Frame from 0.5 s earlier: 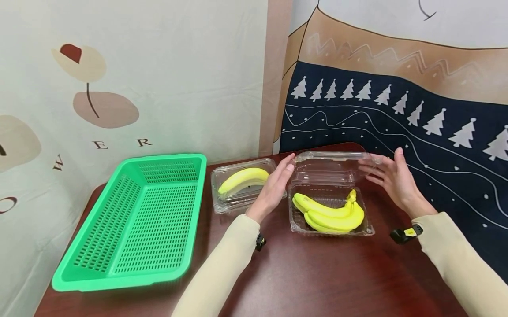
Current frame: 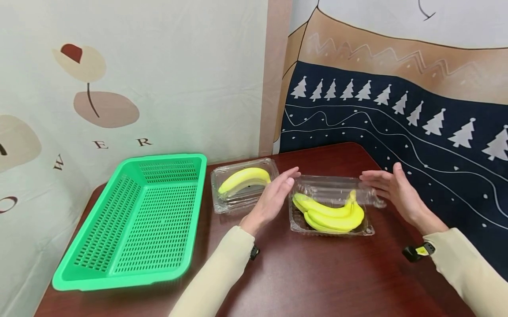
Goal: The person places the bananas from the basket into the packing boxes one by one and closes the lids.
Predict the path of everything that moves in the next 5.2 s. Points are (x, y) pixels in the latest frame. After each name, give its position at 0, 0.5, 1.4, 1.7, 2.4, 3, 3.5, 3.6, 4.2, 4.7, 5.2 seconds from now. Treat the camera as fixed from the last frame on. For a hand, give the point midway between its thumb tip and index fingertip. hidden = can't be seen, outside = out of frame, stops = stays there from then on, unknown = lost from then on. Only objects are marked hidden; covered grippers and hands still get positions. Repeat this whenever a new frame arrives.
clear plastic clamshell box with bananas: (332, 206) (331, 208) (329, 208) (329, 209) (329, 209) (329, 209) (327, 209) (327, 208) (329, 206) (331, 203) (329, 196)
left hand: (290, 174) (292, 193) (281, 214) (283, 218) (287, 223) (287, 225) (288, 226) (287, 227) (289, 227) (294, 223) (293, 216)
right hand: (369, 171) (362, 186) (362, 211) (364, 215) (361, 226) (362, 228) (360, 227) (361, 227) (361, 225) (363, 217) (363, 207)

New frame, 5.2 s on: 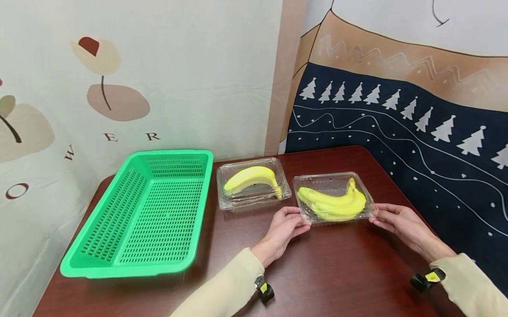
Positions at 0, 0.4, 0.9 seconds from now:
clear plastic clamshell box with bananas: (333, 198) (332, 191) (329, 186)
left hand: (297, 216) (297, 210) (295, 206)
right hand: (368, 210) (366, 202) (362, 196)

